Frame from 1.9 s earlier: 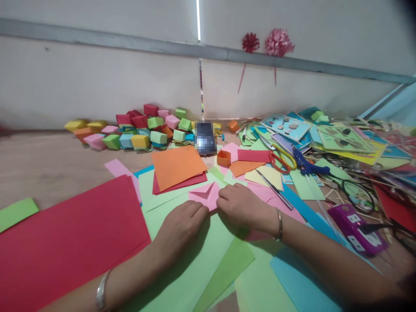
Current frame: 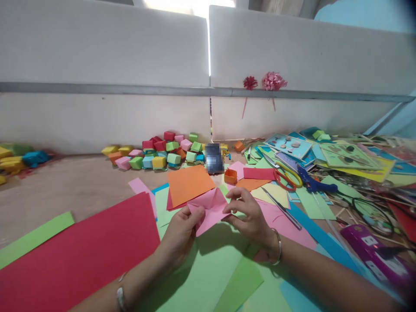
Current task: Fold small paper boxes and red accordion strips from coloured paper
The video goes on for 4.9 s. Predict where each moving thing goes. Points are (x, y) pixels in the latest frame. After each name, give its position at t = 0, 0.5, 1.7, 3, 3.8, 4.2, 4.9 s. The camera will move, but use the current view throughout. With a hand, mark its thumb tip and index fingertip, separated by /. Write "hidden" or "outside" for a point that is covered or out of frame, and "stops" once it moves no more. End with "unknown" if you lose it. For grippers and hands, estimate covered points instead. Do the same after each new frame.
pink origami paper: (209, 209) (214, 208) (216, 215) (206, 214) (212, 187) (213, 192) (218, 194)
left hand: (209, 206)/(206, 210) (209, 208)/(214, 212) (216, 215)/(215, 216) (208, 218)/(207, 203) (214, 190)/(218, 199) (213, 198)/(218, 202) (215, 198)/(215, 203)
right hand: (222, 215)/(223, 215) (225, 205)/(228, 214) (224, 217)/(221, 213) (208, 221)/(208, 224) (218, 186)/(215, 186) (215, 193)/(220, 195) (227, 191)/(230, 205)

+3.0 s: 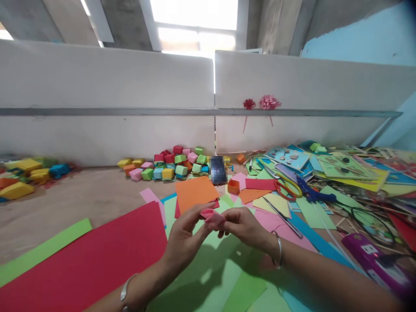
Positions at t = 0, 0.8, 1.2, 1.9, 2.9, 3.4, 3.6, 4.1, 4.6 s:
pink origami paper: (213, 219) (219, 192) (220, 197) (225, 198) (223, 199) (221, 197) (218, 202) (217, 206) (216, 202)
left hand: (215, 221)/(214, 209) (221, 196)/(224, 204) (219, 203)/(223, 207) (221, 201)/(221, 206) (218, 201)/(220, 207) (219, 201)/(217, 205) (213, 200)/(214, 204) stops
right hand: (214, 226)/(214, 230) (225, 190)/(222, 190) (222, 197)/(226, 199) (232, 195)/(234, 206) (222, 200)/(229, 205) (218, 199)/(223, 199) (217, 201)/(222, 203) (216, 201)/(220, 203) (220, 196)/(221, 205)

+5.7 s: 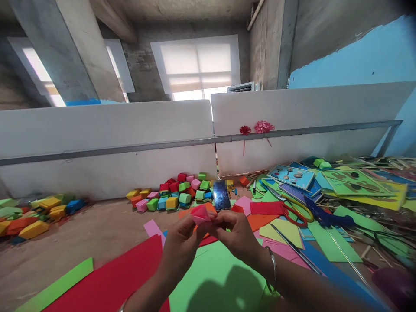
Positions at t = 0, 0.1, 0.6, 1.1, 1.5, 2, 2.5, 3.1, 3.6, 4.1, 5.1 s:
pink origami paper: (202, 218) (203, 219) (211, 223) (209, 228) (213, 228) (208, 239) (209, 236) (213, 232) (220, 239) (218, 232) (214, 237)
left hand: (210, 221)/(212, 222) (209, 220)/(213, 223) (211, 229)/(213, 235) (202, 235)/(204, 243) (199, 231)/(202, 232) (210, 250)/(213, 264) (210, 254)/(217, 263) (218, 236)/(220, 259) (225, 243)/(226, 272) (223, 241)/(227, 263) (215, 242)/(221, 254)
right hand: (208, 227)/(210, 232) (211, 226)/(210, 230) (224, 216)/(220, 223) (220, 223)/(220, 229) (221, 225)/(229, 234) (218, 228)/(219, 239) (213, 237)/(213, 232) (213, 238)/(215, 236) (207, 244)/(221, 249) (213, 234)/(213, 225) (213, 238)/(220, 236)

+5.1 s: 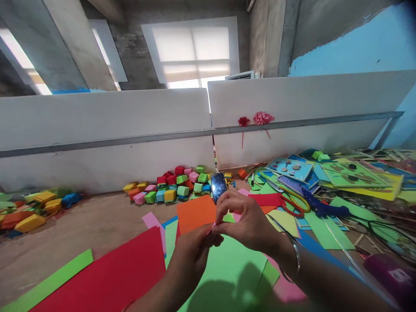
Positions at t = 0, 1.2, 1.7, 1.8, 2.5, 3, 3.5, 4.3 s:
pink origami paper: (212, 229) (215, 222) (214, 258) (216, 260) (212, 268) (220, 262) (212, 268) (216, 256)
left hand: (213, 233)/(219, 244) (216, 222)/(216, 226) (205, 265)/(206, 270) (206, 269)/(208, 275) (200, 292)/(204, 310) (213, 287)/(212, 276) (209, 301)/(198, 305) (204, 270)/(198, 283)
right hand: (211, 230)/(218, 228) (223, 206)/(223, 209) (220, 249)/(222, 250) (221, 254)/(223, 255) (219, 275)/(218, 280) (233, 266)/(235, 275) (229, 266)/(225, 267) (237, 243)/(231, 241)

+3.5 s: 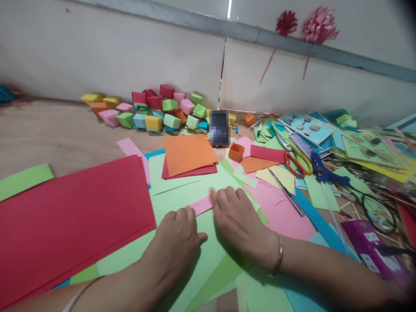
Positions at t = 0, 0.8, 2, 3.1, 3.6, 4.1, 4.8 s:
pink origami paper: (202, 205) (208, 196) (205, 211) (207, 211) (209, 209) (208, 208) (207, 202)
left hand: (196, 228)/(185, 228) (194, 206)/(187, 214) (194, 207)/(195, 215) (198, 211)/(194, 225) (206, 221)/(209, 205) (196, 220)/(196, 227) (189, 220)/(196, 226)
right hand: (221, 208)/(216, 206) (233, 190)/(226, 187) (213, 194)/(214, 198) (216, 209)/(222, 213) (221, 214)/(223, 217) (220, 214)/(215, 213) (217, 212)/(222, 218)

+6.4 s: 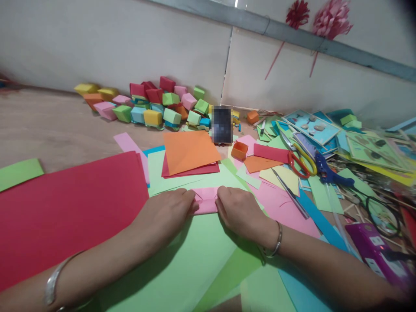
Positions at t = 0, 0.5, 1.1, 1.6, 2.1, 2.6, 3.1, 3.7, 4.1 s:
pink origami paper: (206, 200) (207, 201) (211, 212) (211, 214) (206, 180) (175, 181) (192, 207) (206, 205) (208, 200)
left hand: (193, 202)/(186, 213) (198, 200)/(198, 188) (196, 210)/(195, 221) (191, 229)/(196, 227) (200, 183)/(197, 175) (194, 175)/(200, 173) (194, 233)/(203, 222) (221, 226)/(224, 214) (212, 211)/(215, 203)
right hand: (221, 199)/(222, 204) (221, 199)/(220, 204) (219, 202)/(223, 210) (225, 211)/(226, 220) (224, 184)/(225, 192) (198, 196)/(191, 193) (201, 199)/(199, 203) (221, 180)/(221, 191) (226, 182)/(223, 192)

